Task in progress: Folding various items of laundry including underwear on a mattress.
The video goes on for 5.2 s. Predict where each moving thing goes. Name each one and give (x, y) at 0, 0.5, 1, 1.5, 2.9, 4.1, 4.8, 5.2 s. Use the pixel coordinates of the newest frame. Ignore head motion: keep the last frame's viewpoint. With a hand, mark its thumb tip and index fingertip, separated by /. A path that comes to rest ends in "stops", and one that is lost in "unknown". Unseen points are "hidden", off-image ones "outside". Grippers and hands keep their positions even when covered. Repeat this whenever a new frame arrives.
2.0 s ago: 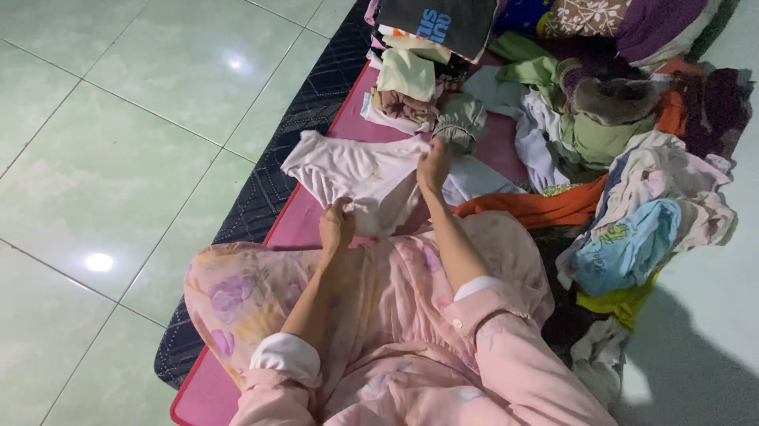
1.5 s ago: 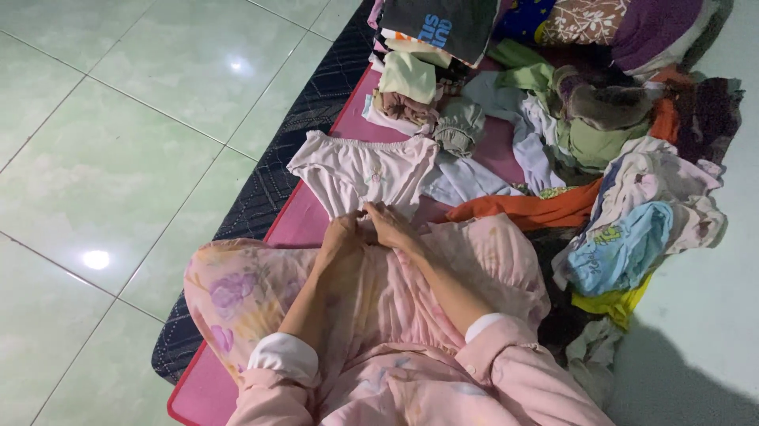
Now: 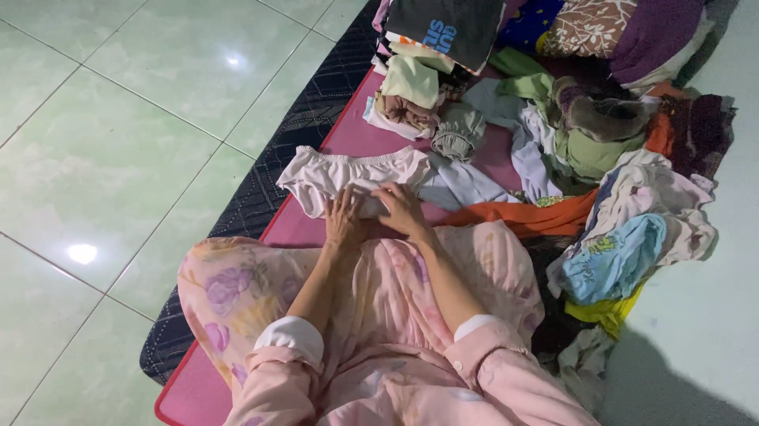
pale pinkish-white underwear: (353, 180) (361, 195) (358, 196) (334, 196) (363, 190) (376, 193) (376, 214) (372, 202)
left hand: (366, 217)/(363, 193) (340, 199)/(339, 194) (364, 204)/(361, 194) (375, 214)/(379, 199) (375, 211)/(367, 193) (367, 199)/(361, 181) (356, 199)/(358, 199) (353, 193)/(358, 195)
right hand: (379, 214)/(376, 197) (390, 190)/(389, 182) (408, 181)/(426, 166) (369, 193)/(377, 183) (380, 196)/(381, 180) (373, 194)/(382, 174) (371, 198)/(374, 187) (379, 191)/(383, 170)

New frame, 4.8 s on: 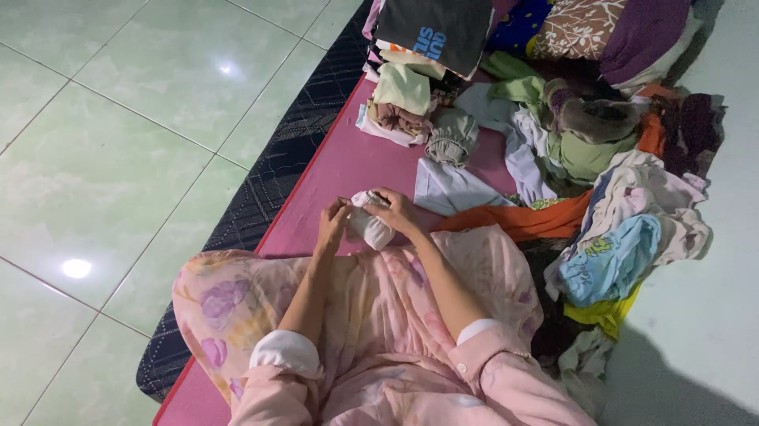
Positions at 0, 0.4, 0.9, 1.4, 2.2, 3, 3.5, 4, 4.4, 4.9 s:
pale pinkish-white underwear: (371, 219) (367, 207) (368, 194) (366, 192) (361, 195) (359, 217) stops
cream folded underwear: (402, 88) (402, 88) (402, 88) (402, 88) (394, 94) (355, 187) (366, 192) stops
brown folded underwear: (398, 120) (398, 120) (398, 120) (398, 120) (398, 120) (398, 120) (389, 100) (428, 89) (460, 111) (440, 127)
left hand: (351, 205)/(354, 204) (348, 198)/(353, 200) (359, 202)/(355, 194) (356, 201)/(343, 181) (346, 195)/(339, 177) (336, 186)/(353, 182) (356, 198)/(357, 190) stops
right hand: (366, 203)/(369, 192) (374, 197)/(378, 175) (372, 197)/(385, 162) (366, 198)/(371, 172) (398, 124)/(401, 112) (366, 191)/(363, 185) (370, 124)/(390, 88) (435, 105)/(441, 100) (456, 133)/(469, 112) (428, 145)/(440, 129)

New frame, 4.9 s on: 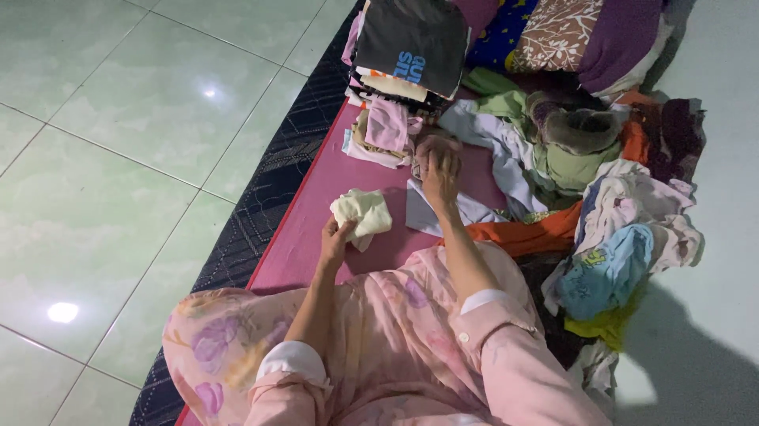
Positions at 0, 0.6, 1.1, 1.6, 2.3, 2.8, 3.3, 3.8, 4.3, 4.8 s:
pale pinkish-white underwear: (362, 241) (363, 241) (364, 241) (363, 241) (365, 243) (364, 246) (365, 245) (367, 247) (369, 245) (374, 214)
cream folded underwear: (362, 212) (362, 212) (363, 211) (338, 214) stops
pink folded underwear: (389, 124) (389, 122) (396, 112) (360, 200) (370, 207) (368, 209) (368, 208) (371, 211) (373, 209) (363, 206)
olive-tan folded underwear: (363, 133) (363, 133) (363, 133) (363, 133) (387, 123) (442, 97) (452, 156) (448, 158) (453, 158) (458, 160)
right hand: (423, 162)/(434, 145) (381, 145)/(390, 125) (402, 125)/(400, 129) (364, 224)/(362, 217) (388, 140)/(389, 125) (452, 111)/(453, 102) (442, 172)/(447, 145) (426, 172)/(428, 144) (415, 180)/(429, 140) (375, 229)/(353, 213)

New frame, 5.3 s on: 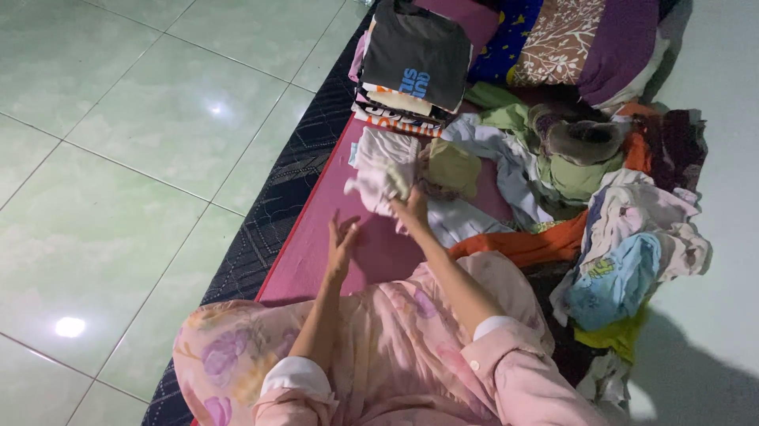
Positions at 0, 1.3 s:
pale pinkish-white underwear: (375, 192) (391, 163)
cream folded underwear: (398, 181) (375, 140)
left hand: (353, 225)/(338, 209) (406, 235)/(406, 225)
right hand: (386, 196)/(401, 189) (430, 237)/(431, 223)

